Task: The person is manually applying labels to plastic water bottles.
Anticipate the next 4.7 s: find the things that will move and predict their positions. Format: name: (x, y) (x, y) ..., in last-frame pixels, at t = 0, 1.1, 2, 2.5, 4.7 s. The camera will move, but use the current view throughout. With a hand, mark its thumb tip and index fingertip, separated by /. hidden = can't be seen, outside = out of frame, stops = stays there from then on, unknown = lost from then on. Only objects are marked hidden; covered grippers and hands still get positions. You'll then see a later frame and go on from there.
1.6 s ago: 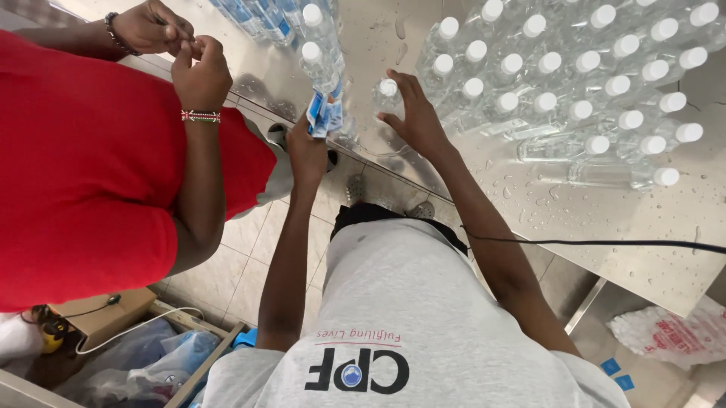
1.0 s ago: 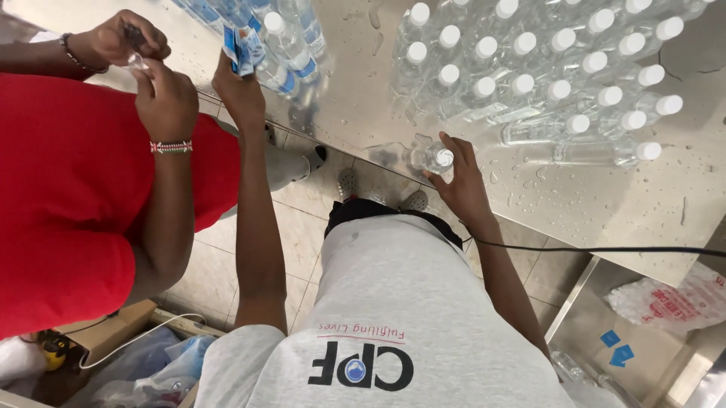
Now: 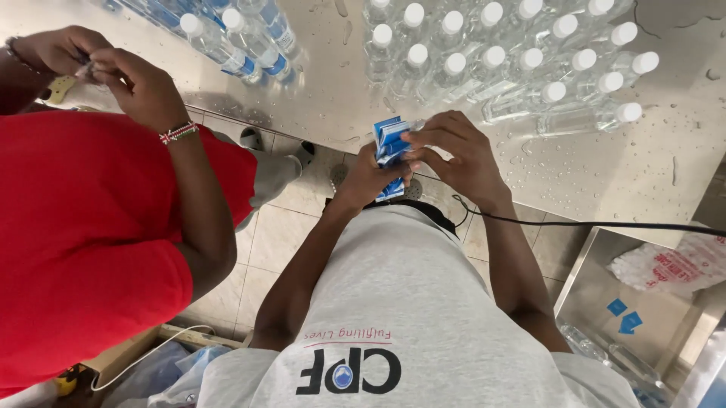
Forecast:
stack of blue and white labels: (390, 156) (362, 144) (357, 137) (366, 138) (270, 112)
clear water bottle with white cap: (417, 136) (417, 136) (417, 136) (413, 137) (250, 64)
clear water bottle with white cap: (406, 75) (406, 75) (406, 75) (406, 75) (412, 109)
blue and white sleeve label: hidden (471, 158) (425, 136) (412, 140) hidden
left hand: (412, 167)/(415, 145) (390, 156)/(391, 127) (385, 141)/(384, 117) (392, 144)/(391, 122) (283, 93)/(278, 77)
right hand: (404, 156)/(407, 138) (475, 130)/(487, 134) (413, 155)/(435, 101) (404, 158)/(426, 107) (411, 128)/(410, 93)

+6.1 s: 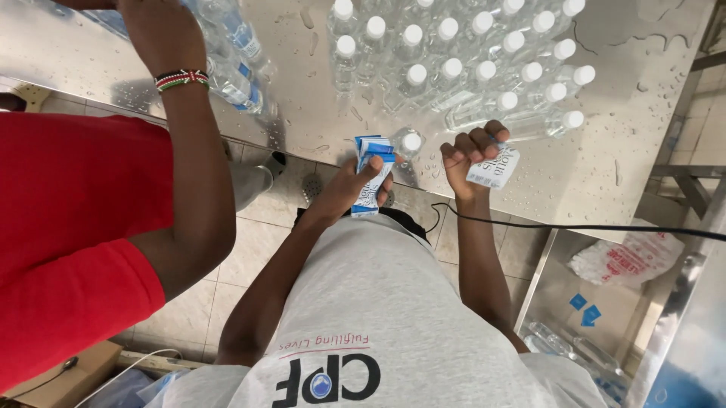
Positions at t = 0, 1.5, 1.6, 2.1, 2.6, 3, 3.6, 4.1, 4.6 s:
stack of blue and white labels: (372, 172) (369, 158) (369, 159) (362, 145) (409, 142) (389, 140) (247, 72) (269, 125) (355, 156)
clear water bottle with white cap: (405, 146) (405, 146) (405, 146) (399, 145) (403, 153) (389, 152) (255, 86) (245, 76) (245, 76)
clear water bottle with white cap: (345, 69) (345, 69) (345, 69) (345, 69) (345, 69) (345, 69) (345, 69) (360, 104) (392, 140)
blue and white sleeve label: (493, 167) (412, 145) (411, 148) (393, 148) (349, 123) (313, 103) (260, 73) (258, 80) (255, 89)
left hand: (385, 151)/(395, 186) (380, 135)/(391, 168) (378, 134)/(391, 168) (392, 156)/(386, 133) (401, 154)/(416, 129) (379, 154)/(394, 127) (249, 87)/(243, 55) (270, 98)/(278, 82) (352, 125)/(384, 136)
right hand: (503, 153)/(506, 137) (406, 166)/(418, 112) (403, 168)/(412, 114) (393, 167)/(403, 119) (391, 165)/(397, 143) (378, 165)/(386, 137) (348, 74)/(347, 39) (362, 121)/(361, 76) (384, 163)/(392, 121)

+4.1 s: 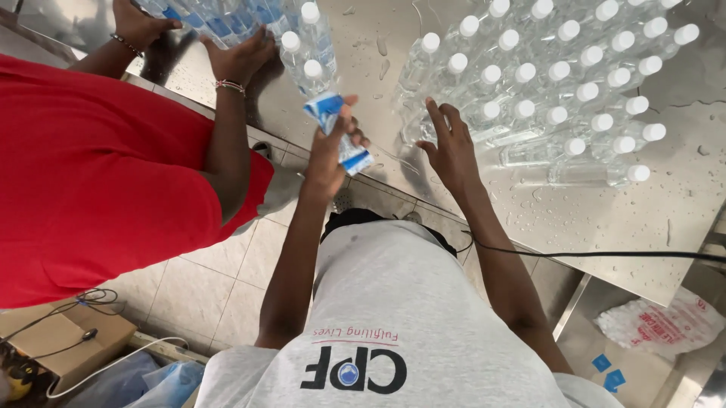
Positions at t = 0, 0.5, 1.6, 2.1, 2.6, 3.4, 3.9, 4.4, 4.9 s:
stack of blue and white labels: (338, 133) (415, 172) (410, 168) (412, 167) (404, 169) (452, 150) (455, 155) (431, 147) (337, 84)
clear water bottle with white cap: (420, 125) (454, 162) (459, 159) (459, 159) (459, 159) (452, 164) (451, 167) (431, 160) (347, 106)
blue and white sleeve label: hidden hidden (469, 166) (474, 159) (458, 159) hidden hidden hidden (348, 108)
left hand: (346, 109)/(353, 95) (419, 143)/(442, 157) (421, 144)/(436, 159) (421, 143)/(437, 157) (413, 145)/(431, 156) (457, 171)/(458, 149) (465, 172)/(463, 148) (437, 162)/(438, 138) (346, 96)/(336, 73)
right hand: (419, 141)/(429, 99) (444, 182)/(460, 145) (481, 145)/(483, 144) (494, 144)/(501, 139) (468, 167)/(477, 154) (434, 173)/(455, 140) (431, 179)/(440, 160) (414, 174)/(435, 142) (408, 167)/(422, 133)

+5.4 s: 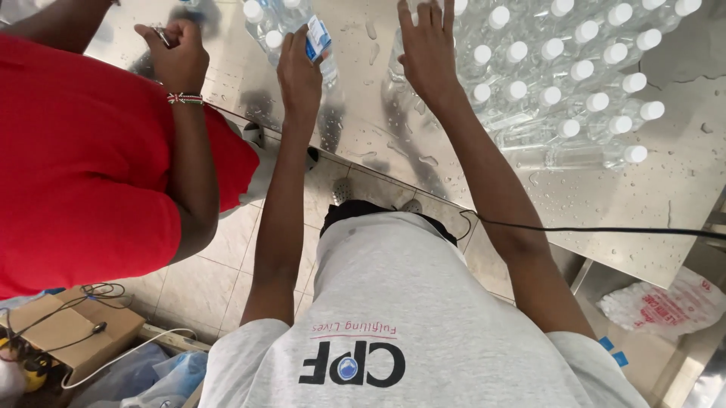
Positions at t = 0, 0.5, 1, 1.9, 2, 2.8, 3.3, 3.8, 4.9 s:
stack of blue and white labels: (316, 39) (330, 59) (400, 149) (404, 158) (398, 158) (392, 157) (396, 158) (396, 152) (380, 154)
clear water bottle with white cap: (403, 54) (407, 121) (433, 151) stops
blue and white sleeve label: hidden hidden hidden (447, 162) (455, 163) (422, 155) (441, 154) (432, 151) (427, 147)
left hand: (314, 54)/(308, 26) (357, 62)/(332, 48) (387, 112)/(427, 128) (400, 130)/(421, 136) (397, 130)/(418, 136) (398, 143)/(412, 146) (404, 140)/(418, 145) (405, 142)/(417, 146) (388, 139)/(402, 141)
right hand: (403, 58)/(405, 0) (410, 136)/(402, 109) (433, 162)/(441, 140) (456, 154)/(473, 132) (460, 153)/(472, 132) (432, 139)/(427, 119) (439, 132)/(446, 122) (424, 126)/(434, 125) (413, 165)/(451, 116)

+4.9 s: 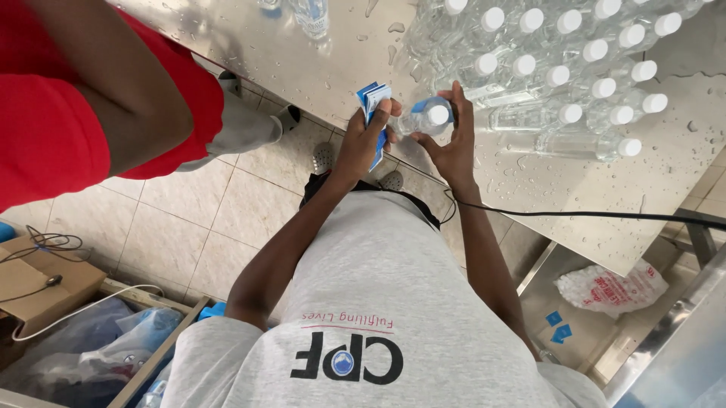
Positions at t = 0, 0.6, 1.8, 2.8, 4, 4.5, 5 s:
stack of blue and white labels: (374, 118) (418, 98) (301, 28) (367, 110) (390, 125) (384, 136) (407, 141)
clear water bottle with white cap: (422, 117) (425, 122) (316, 58) (265, 4) (265, 4) (265, 4) hidden
clear water bottle with white cap: (433, 34) (433, 34) (433, 34) (423, 111) (432, 120) stops
blue and white sleeve label: (430, 116) hidden hidden (272, 17) (272, 17) (272, 17) hidden
blue and white sleeve label: hidden hidden hidden hidden (463, 116) (463, 142) (461, 126)
left hand: (386, 102)/(400, 106) (435, 125)/(435, 96) (325, 44)/(311, 19) (354, 68)/(393, 87) (382, 87)/(410, 102) (382, 100)/(408, 113) (422, 113)/(437, 119)
right hand: (409, 133)/(457, 82) (391, 133)/(428, 91) (408, 84)/(424, 53) (424, 137)/(427, 95) (474, 123)/(489, 105) (457, 123)/(458, 108) (464, 95)/(470, 91)

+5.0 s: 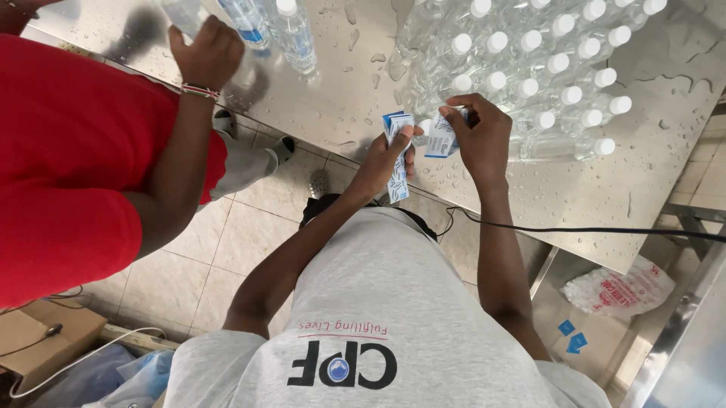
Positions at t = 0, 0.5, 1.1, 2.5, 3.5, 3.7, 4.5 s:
stack of blue and white labels: (397, 155) (395, 155) (377, 159) (412, 120) (280, 56) (370, 130) (410, 181)
clear water bottle with white cap: (420, 131) (420, 131) (420, 131) (406, 137) (272, 46) (284, 56) (284, 56)
clear water bottle with white cap: (445, 93) (445, 93) (445, 93) (445, 93) (428, 117) (422, 143) (431, 147)
blue and white sleeve label: (444, 134) (421, 134) (423, 122) (404, 145) (313, 82) (290, 66) (290, 66)
left hand: (408, 128)/(423, 132) (406, 130)/(416, 153) (384, 130)/(400, 128) (406, 133)/(415, 108) (312, 60)/(288, 39) (357, 89)/(392, 91) (422, 134)/(436, 181)
right hand: (444, 108)/(449, 105) (410, 109)/(420, 107) (408, 138)/(445, 99) (390, 150)/(418, 118) (431, 134)/(444, 80) (425, 156)/(434, 101) (423, 161)/(429, 132)

